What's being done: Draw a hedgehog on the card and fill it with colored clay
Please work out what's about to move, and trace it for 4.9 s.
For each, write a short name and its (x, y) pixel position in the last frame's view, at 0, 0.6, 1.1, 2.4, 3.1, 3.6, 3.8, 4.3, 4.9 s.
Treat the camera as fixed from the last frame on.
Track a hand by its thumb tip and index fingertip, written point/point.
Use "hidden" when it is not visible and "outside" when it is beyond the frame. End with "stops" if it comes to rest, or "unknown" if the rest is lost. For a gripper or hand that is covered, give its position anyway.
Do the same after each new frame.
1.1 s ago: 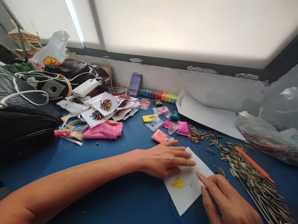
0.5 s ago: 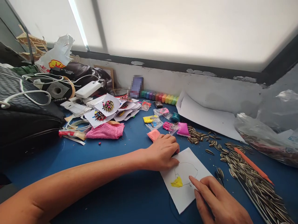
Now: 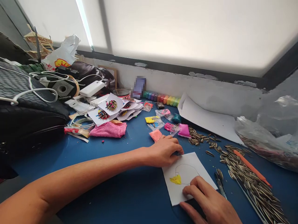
small lump of yellow clay: hidden hidden (193, 184) hidden (189, 179) (193, 177) (197, 180) (192, 180) (189, 182)
left hand: (177, 158)/(182, 157) (179, 166)/(181, 161) (179, 191)/(187, 164) (178, 190)/(187, 163) (178, 190)/(187, 164) (178, 192)/(187, 163) stops
right hand: (185, 197)/(185, 198) (196, 189)/(186, 178) (192, 192)/(180, 181) unknown

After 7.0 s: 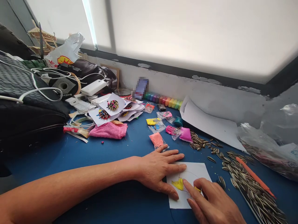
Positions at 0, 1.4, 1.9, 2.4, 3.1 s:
small lump of yellow clay: (197, 190) hidden hidden (192, 194) (192, 187)

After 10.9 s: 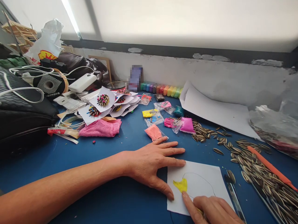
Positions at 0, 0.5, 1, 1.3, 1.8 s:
small lump of yellow clay: hidden hidden (194, 199) (196, 193) (204, 195)

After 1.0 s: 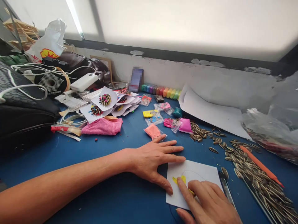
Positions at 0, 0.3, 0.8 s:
small lump of yellow clay: (191, 192) (194, 187) (201, 188)

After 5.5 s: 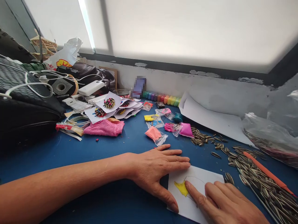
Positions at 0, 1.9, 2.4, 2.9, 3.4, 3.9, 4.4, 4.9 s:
small plastic bag of yellow clay: (150, 118) (150, 118) (150, 118) (150, 118) (150, 118) (155, 117) (154, 118) (171, 122)
left hand: (177, 214)/(195, 167) (173, 149)/(178, 144) (176, 164)/(182, 158) (158, 135)/(162, 135) (160, 138)/(160, 135) (154, 121)/(156, 117) (152, 121)/(157, 115) (171, 127)/(179, 116)

